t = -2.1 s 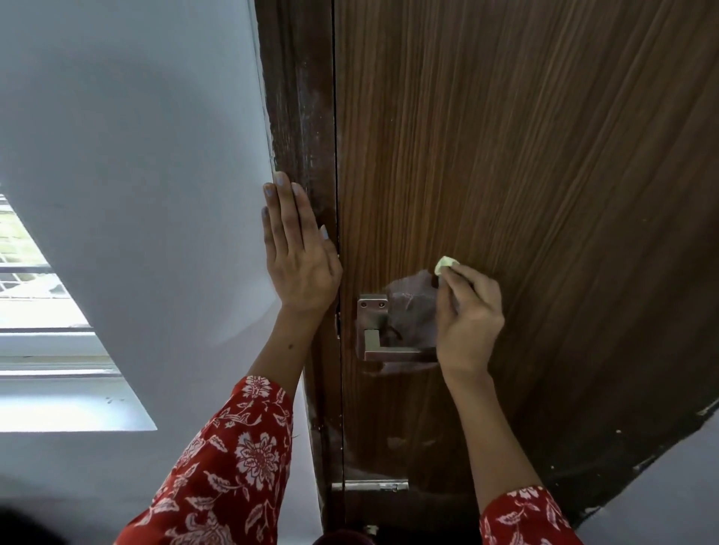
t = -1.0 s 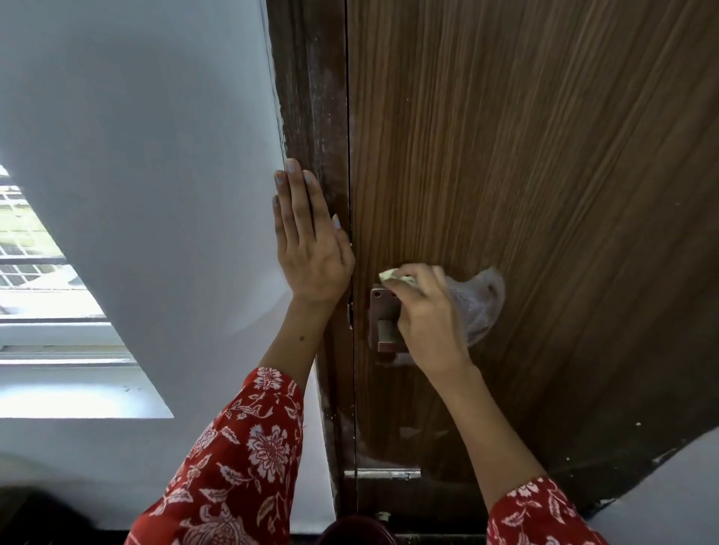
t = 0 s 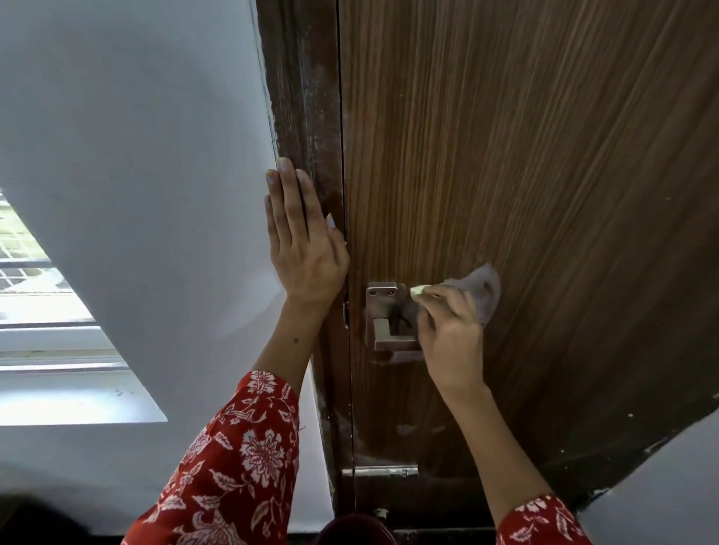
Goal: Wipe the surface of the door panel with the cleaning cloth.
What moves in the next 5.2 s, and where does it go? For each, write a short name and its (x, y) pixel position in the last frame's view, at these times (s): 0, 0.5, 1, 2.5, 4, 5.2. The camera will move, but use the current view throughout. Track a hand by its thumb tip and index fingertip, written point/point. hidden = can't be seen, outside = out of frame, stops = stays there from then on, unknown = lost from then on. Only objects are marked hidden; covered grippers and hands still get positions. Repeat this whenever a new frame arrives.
small pale yellow cleaning cloth: (421, 291) (431, 271) (480, 277) (491, 305) (410, 310) (490, 322)
right hand: (424, 312)/(421, 294) (430, 291)/(429, 272) (477, 292)/(480, 278) (489, 323)/(493, 307) (415, 319)/(408, 310) (488, 341)/(490, 325)

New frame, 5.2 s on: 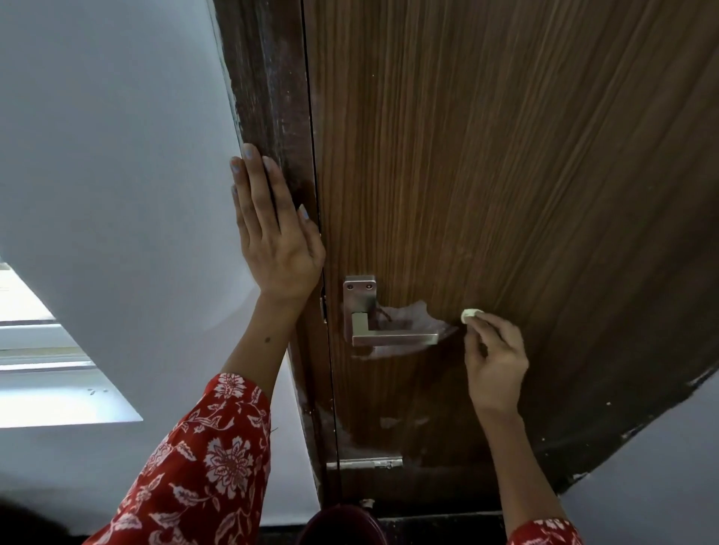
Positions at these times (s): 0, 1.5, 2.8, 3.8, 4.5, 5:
small pale yellow cleaning cloth: (471, 315) (440, 322) (386, 323) (438, 334) (431, 345) (412, 345)
left hand: (292, 201)/(259, 162) (291, 201)/(260, 162) (291, 200)/(259, 162) (293, 200)/(260, 163) (289, 209)/(261, 168) (281, 218)/(262, 170)
right hand: (469, 334)/(471, 318) (416, 360)/(425, 326) (375, 376)/(376, 342) (417, 382)/(427, 337) (418, 399)/(425, 349) (396, 398)/(406, 350)

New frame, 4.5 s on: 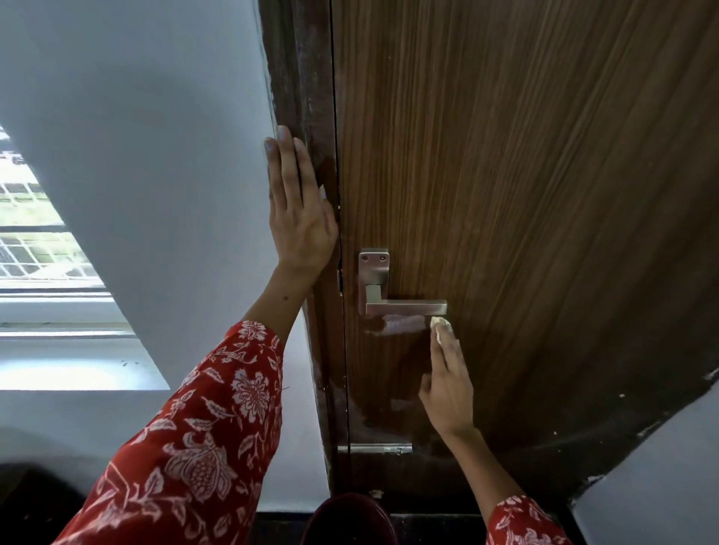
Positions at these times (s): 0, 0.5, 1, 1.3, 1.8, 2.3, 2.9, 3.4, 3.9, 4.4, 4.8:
small pale yellow cleaning cloth: (440, 324) (423, 322) (426, 319) (425, 321) (413, 329) (394, 339) (392, 332) (392, 320) (351, 315) (361, 323) (386, 325)
left hand: (312, 184)/(290, 145) (305, 192)/(290, 146) (310, 195)/(294, 154) (312, 196)/(294, 158) (308, 202)/(294, 159) (308, 212)/(297, 164) (310, 207)/(295, 163) (310, 209)/(296, 165) (306, 215)/(294, 169) (305, 215)/(293, 169) (315, 208)/(292, 163)
right hand: (428, 375)/(435, 327) (406, 373)/(416, 327) (410, 370)/(418, 328) (408, 374)/(417, 331) (402, 380)/(407, 333) (393, 393)/(392, 343) (393, 385)/(387, 335) (385, 376)/(382, 323) (362, 368)/(347, 317) (356, 381)/(351, 322) (374, 379)/(383, 321)

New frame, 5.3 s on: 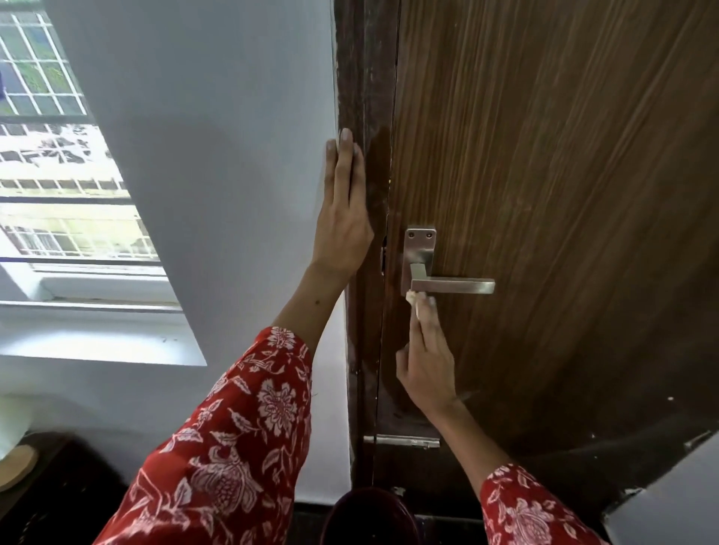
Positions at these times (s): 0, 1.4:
small pale yellow cleaning cloth: (417, 298) (482, 313)
left hand: (369, 187)/(352, 146) (398, 316)/(411, 276)
right hand: (408, 349)/(416, 299) (502, 313)/(500, 291)

